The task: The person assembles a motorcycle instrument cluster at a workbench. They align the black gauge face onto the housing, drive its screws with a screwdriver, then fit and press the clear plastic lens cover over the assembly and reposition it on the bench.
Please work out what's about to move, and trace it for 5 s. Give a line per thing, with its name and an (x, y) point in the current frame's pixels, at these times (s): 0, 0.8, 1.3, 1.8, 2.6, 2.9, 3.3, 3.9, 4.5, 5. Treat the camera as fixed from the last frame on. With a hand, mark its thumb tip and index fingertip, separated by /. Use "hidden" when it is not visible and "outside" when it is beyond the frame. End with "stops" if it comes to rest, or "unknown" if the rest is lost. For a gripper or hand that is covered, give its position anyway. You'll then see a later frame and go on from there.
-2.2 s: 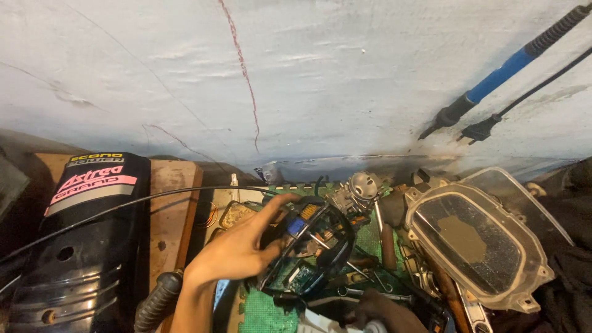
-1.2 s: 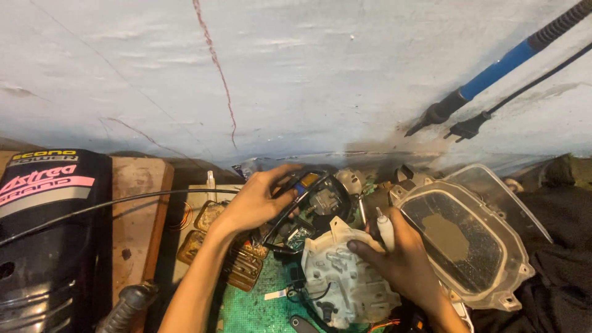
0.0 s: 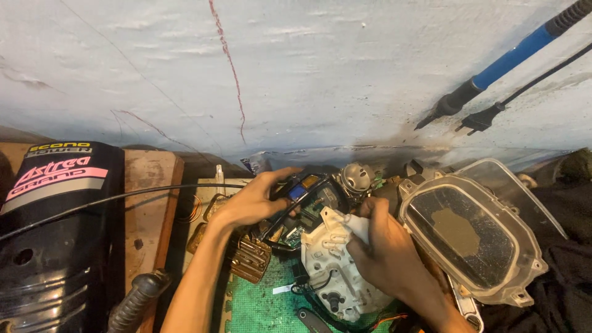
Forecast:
black gauge face: (303, 212) (299, 208) (296, 210) (296, 212) (301, 213) (292, 211) (289, 219) (319, 263) (305, 251) (257, 223)
white instrument housing: (342, 268) (338, 269) (338, 269) (338, 269) (348, 275) (351, 276) (360, 281) (367, 274) (361, 285) (382, 275)
small white glue bottle: (359, 227) (331, 211) (324, 209) (334, 202) (379, 243) (395, 267) (410, 277) (438, 318) (443, 321) (477, 282)
left hand: (291, 206)/(300, 169) (295, 199)/(305, 169) (292, 196)/(292, 173) (291, 196)/(296, 180) (291, 199)/(299, 180) (278, 206)/(282, 179) (278, 217)/(273, 186) (286, 285)/(283, 275) (271, 258)/(252, 233) (244, 240)/(207, 200)
right hand: (351, 237)/(363, 212) (332, 224)/(335, 202) (324, 220)/(327, 203) (335, 213)/(339, 195) (356, 249)/(359, 226) (366, 272)/(379, 261) (378, 276)/(396, 270) (393, 287)/(407, 280) (390, 292)/(417, 299) (417, 263)/(448, 272)

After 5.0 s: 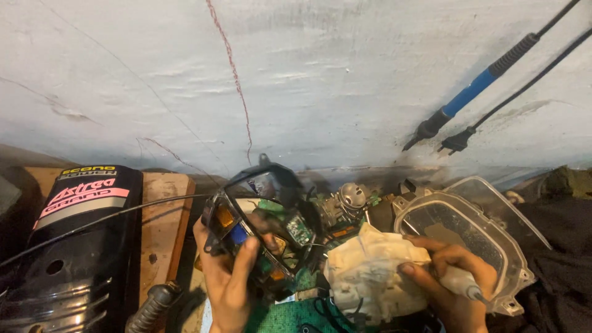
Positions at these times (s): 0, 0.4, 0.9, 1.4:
black gauge face: (264, 225) (295, 233) (307, 244) (303, 246)
white instrument housing: (375, 276) (376, 292) (355, 297) (352, 288)
small white glue bottle: (461, 282) (469, 287) (438, 325) (435, 290)
left hand: (253, 238)/(222, 206) (259, 234)/(275, 190) (321, 228)/(309, 177) (298, 213)/(297, 196)
right hand: (408, 267)/(435, 274) (415, 278)/(439, 278) (379, 316)/(404, 306) (388, 298)/(410, 288)

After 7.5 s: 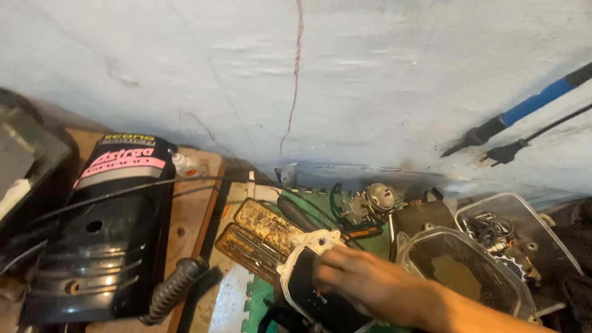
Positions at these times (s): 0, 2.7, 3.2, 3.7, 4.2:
black gauge face: hidden hidden (334, 280) (331, 266) (334, 260)

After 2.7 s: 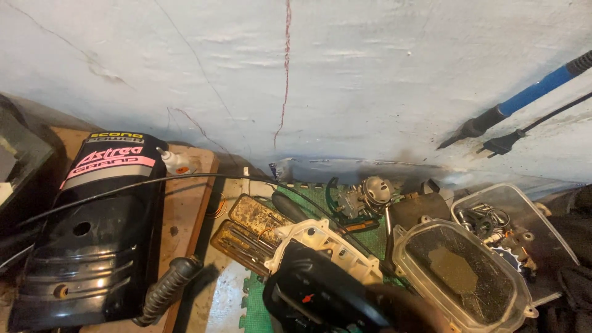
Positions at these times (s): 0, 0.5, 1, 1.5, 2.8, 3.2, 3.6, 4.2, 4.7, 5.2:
black gauge face: hidden (329, 281) (325, 268) (328, 261) (332, 281) (329, 281) (332, 270) (336, 284) (344, 286) (357, 293)
white instrument housing: hidden hidden (319, 272) (321, 268) (318, 265) (318, 264) (323, 256) (327, 267) (335, 267) (341, 270)

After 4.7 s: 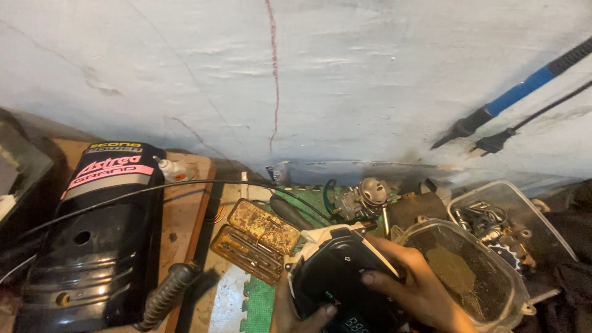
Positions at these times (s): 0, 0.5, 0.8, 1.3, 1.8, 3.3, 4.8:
black gauge face: (342, 287) (354, 293) (348, 306) (316, 264) (328, 254) (320, 252) (357, 263)
white instrument housing: (333, 268) (338, 271) (336, 283) (312, 250) (324, 240) (317, 239) (302, 255)
clear lens cover with sticker: (461, 274) (461, 274) (461, 274) (461, 274) (461, 274) (461, 274) (376, 261)
left hand: (331, 304)/(311, 252) (300, 294)/(298, 230) (323, 292)/(328, 256) (274, 254)/(274, 238) (281, 243)/(284, 228) (268, 241)/(262, 220) (288, 249)/(312, 234)
right hand: (367, 283)/(357, 245) (373, 279)/(361, 242) (343, 295)/(335, 252) (413, 260)/(411, 240) (403, 236)/(390, 219) (414, 271)/(394, 256) (375, 309)/(378, 304)

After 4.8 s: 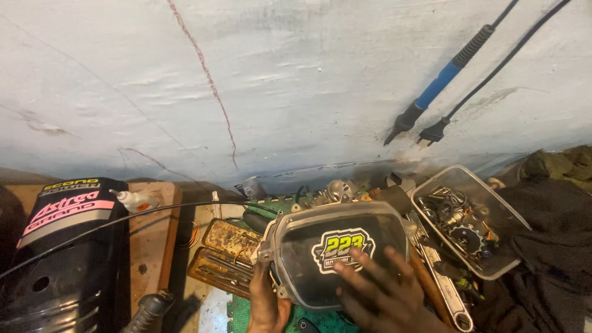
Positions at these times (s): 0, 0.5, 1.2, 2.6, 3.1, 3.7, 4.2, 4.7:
black gauge face: (328, 259) (329, 268) (308, 247) hidden hidden (343, 281) (352, 291) hidden
white instrument housing: (276, 259) (278, 256) (307, 236) hidden hidden (323, 253) (327, 260) hidden
clear lens cover with sticker: (340, 254) (351, 265) (422, 225) (401, 238) (400, 225) stops
black cloth: (546, 264) (546, 264) (546, 264) (546, 264) (546, 264) (539, 276) (466, 272) (454, 266)
left hand: (260, 255)/(285, 238) (284, 271)/(289, 246) (256, 253)/(256, 257) unknown
right hand: (344, 300)/(345, 295) (356, 313)/(343, 244) (440, 253)/(446, 193) (412, 235)/(421, 212) (439, 231)/(443, 220) (588, 273)/(570, 266) (383, 276)/(381, 260) (392, 288)/(377, 267)

